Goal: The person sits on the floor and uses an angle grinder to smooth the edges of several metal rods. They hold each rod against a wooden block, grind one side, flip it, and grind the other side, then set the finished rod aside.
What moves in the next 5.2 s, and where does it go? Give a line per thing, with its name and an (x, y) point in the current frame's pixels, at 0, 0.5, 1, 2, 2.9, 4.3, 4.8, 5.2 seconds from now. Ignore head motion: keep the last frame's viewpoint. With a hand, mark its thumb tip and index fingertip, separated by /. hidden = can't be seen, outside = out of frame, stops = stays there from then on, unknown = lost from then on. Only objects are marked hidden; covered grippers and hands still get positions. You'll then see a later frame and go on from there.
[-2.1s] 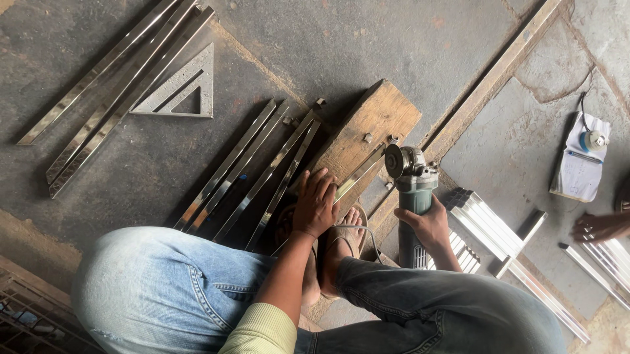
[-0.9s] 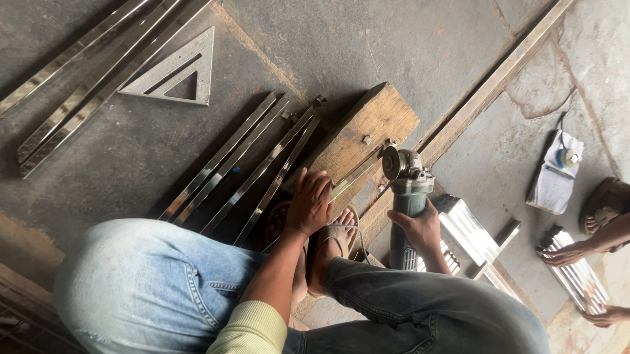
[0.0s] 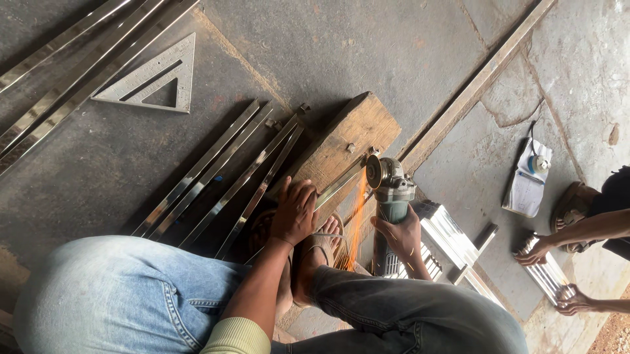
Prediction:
shiny square metal rod: (308, 210) (307, 210) (306, 211) (307, 211) (306, 210) (305, 211) (301, 206) (296, 205)
left hand: (317, 208)/(315, 192) (317, 209)/(315, 192) (317, 208)/(314, 192) (318, 207)/(315, 193) (316, 209)/(314, 191) (316, 206)/(314, 190) (320, 199)/(312, 183) (315, 193)/(306, 185)
right hand: (375, 220)/(387, 208) (373, 218)/(386, 208) (374, 219)/(388, 208) (374, 218)/(388, 207) (374, 217)/(388, 208) (375, 214)/(390, 203) (380, 223)/(397, 212) (379, 222)/(400, 212)

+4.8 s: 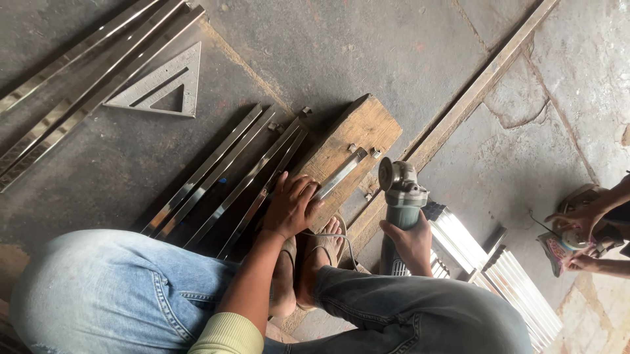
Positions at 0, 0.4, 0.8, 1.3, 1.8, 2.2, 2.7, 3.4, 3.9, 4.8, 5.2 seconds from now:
green angle grinder: (403, 209) (400, 208) (399, 209) (403, 211) (426, 176) (427, 181) (433, 216) (390, 223) stops
shiny square metal rod: (304, 207) (299, 207) (298, 200) (302, 203) (300, 210) (284, 195) (231, 152) (229, 154) stops
left hand: (322, 200)/(314, 185) (318, 194)/(309, 187) (320, 195)/(307, 181) (325, 190)/(312, 187) (317, 202)/(313, 190) (305, 184)/(297, 173) (304, 173)/(293, 165) (303, 187)/(290, 170) stops
right hand: (383, 224)/(400, 213) (383, 223)/(404, 213) (382, 224)/(401, 214) (385, 226)/(402, 214) (418, 198)/(418, 171) (417, 204)/(421, 180) (420, 239)/(426, 220) (381, 246)/(389, 223) stops

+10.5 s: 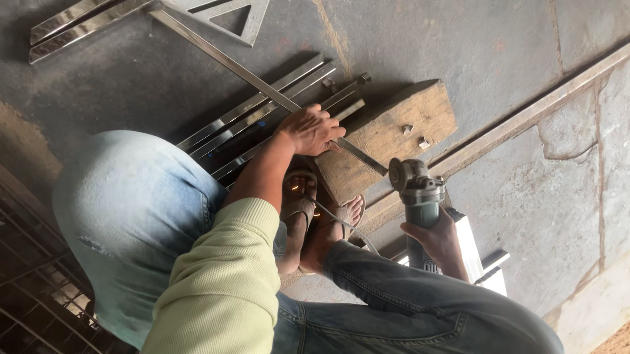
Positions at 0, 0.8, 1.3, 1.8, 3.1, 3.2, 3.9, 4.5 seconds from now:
shiny square metal rod: (272, 93) (275, 97) (314, 155) (325, 165) stops
left hand: (341, 147)/(334, 133) (324, 127)/(307, 111) (345, 156)/(322, 150) (345, 166)/(338, 154) (335, 168)/(335, 159) stops
right hand: (404, 227)/(417, 213) (404, 231)/(417, 222) (403, 223)/(416, 215) (408, 222)/(431, 214) (406, 216)/(438, 210) (405, 214)/(437, 209) stops

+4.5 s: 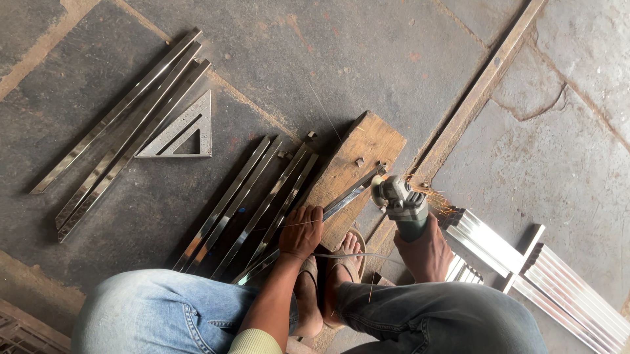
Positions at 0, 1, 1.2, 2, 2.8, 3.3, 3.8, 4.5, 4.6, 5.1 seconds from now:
green angle grinder: (409, 217) (411, 218) (409, 216) (413, 219) (417, 216) (417, 204) (419, 204) (416, 206) stops
right hand: (398, 234)/(426, 213) (399, 234)/(425, 215) (398, 233)/(425, 213) (399, 239)/(429, 221) (403, 235)/(430, 218) (409, 227)/(433, 203) (413, 229)/(435, 201) (414, 230)/(435, 204) (415, 234)/(438, 208) (414, 234)/(438, 209)

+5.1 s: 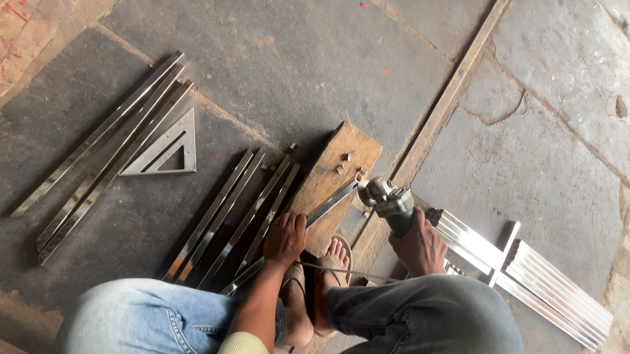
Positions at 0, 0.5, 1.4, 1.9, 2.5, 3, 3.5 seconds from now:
green angle grinder: (398, 212) (397, 212) (394, 204) (409, 206) (395, 197) (391, 191) (394, 199)
shiny square metal rod: (291, 234) (291, 234) (287, 226) (290, 225) (284, 220) stops
left hand: (307, 228)/(302, 219) (310, 226)/(302, 219) (311, 219)/(296, 219) (312, 219)/(296, 216) (303, 210)/(294, 212) (301, 209)/(292, 212) (304, 204)/(299, 208)
right hand: (396, 235)/(416, 209) (395, 234)/(415, 208) (397, 224)/(415, 198) (407, 231)/(428, 206) (393, 221)/(414, 192) (394, 217)/(409, 189) (382, 223)/(402, 202)

